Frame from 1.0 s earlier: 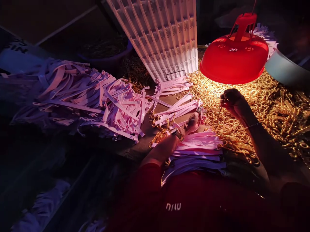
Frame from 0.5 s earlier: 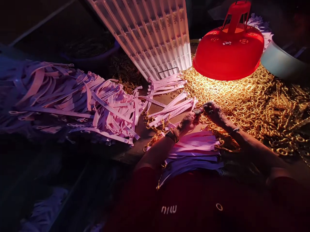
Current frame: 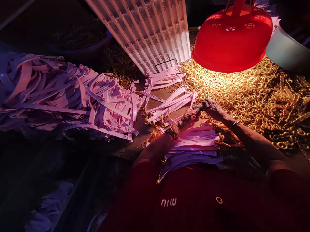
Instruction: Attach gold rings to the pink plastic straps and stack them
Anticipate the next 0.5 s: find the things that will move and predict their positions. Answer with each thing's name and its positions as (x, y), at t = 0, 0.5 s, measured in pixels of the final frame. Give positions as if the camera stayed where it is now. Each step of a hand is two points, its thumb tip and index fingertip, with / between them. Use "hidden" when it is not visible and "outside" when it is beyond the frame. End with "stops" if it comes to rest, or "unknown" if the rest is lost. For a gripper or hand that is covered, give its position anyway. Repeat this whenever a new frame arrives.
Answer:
left hand: (204, 108)/(199, 110) (201, 102)/(198, 108)
right hand: (201, 100)/(206, 107) (197, 106)/(199, 101)

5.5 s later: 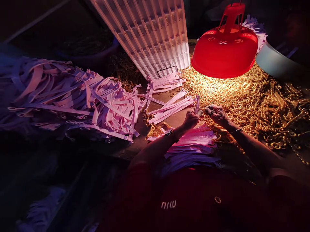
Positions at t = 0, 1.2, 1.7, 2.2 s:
pink plastic strap: (197, 105) (202, 104) (202, 111) (204, 110)
gold ring: hidden (221, 99) (209, 105) (209, 108)
left hand: (202, 112)/(202, 113) (204, 99)/(204, 103) (207, 102)/(205, 105) (211, 108)/(205, 113)
right hand: (204, 109)/(208, 115) (223, 92)/(225, 92) (210, 101)/(209, 103) (208, 102)/(212, 108)

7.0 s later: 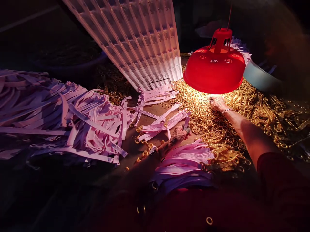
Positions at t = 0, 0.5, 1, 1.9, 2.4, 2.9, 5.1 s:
pink plastic strap: hidden hidden hidden (191, 121) (191, 122) (191, 123) (203, 152)
gold ring: hidden (202, 102) (206, 112) (196, 127) (199, 116) (202, 118) hidden
right hand: (210, 102)/(209, 103) (207, 105)/(203, 105) (204, 109)/(205, 113) (195, 125)/(199, 127) (200, 113)/(203, 114) (201, 118)/(203, 117) (200, 165)/(203, 155)

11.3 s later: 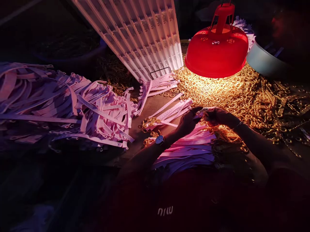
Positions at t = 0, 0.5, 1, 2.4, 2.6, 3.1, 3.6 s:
pink plastic strap: (200, 115) (194, 113) (193, 112) (201, 112) (204, 113) (210, 135) (209, 133)
gold ring: (205, 115) (201, 112) (197, 112) (204, 109) (208, 113) hidden hidden
left hand: (201, 117)/(201, 110) (196, 115)/(198, 116) (195, 116)/(195, 117) (208, 110)/(205, 114) (212, 110)/(203, 116) (219, 137)/(209, 140) (217, 135)/(208, 137)
right hand: (202, 113)/(205, 116) (200, 107)/(203, 112) (198, 113)/(201, 114) (203, 104)/(205, 109) (204, 117)/(203, 111) (209, 139)/(208, 131) (207, 140)/(206, 136)

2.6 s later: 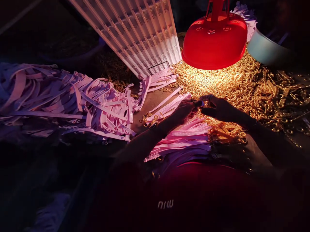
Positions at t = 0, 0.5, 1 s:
pink plastic strap: (200, 104) (205, 126) (205, 124)
left hand: (208, 101)/(199, 108) (212, 126)/(203, 130) (211, 124)/(203, 127)
right hand: (200, 108)/(200, 103) (205, 130)/(204, 123) (203, 131)/(203, 128)

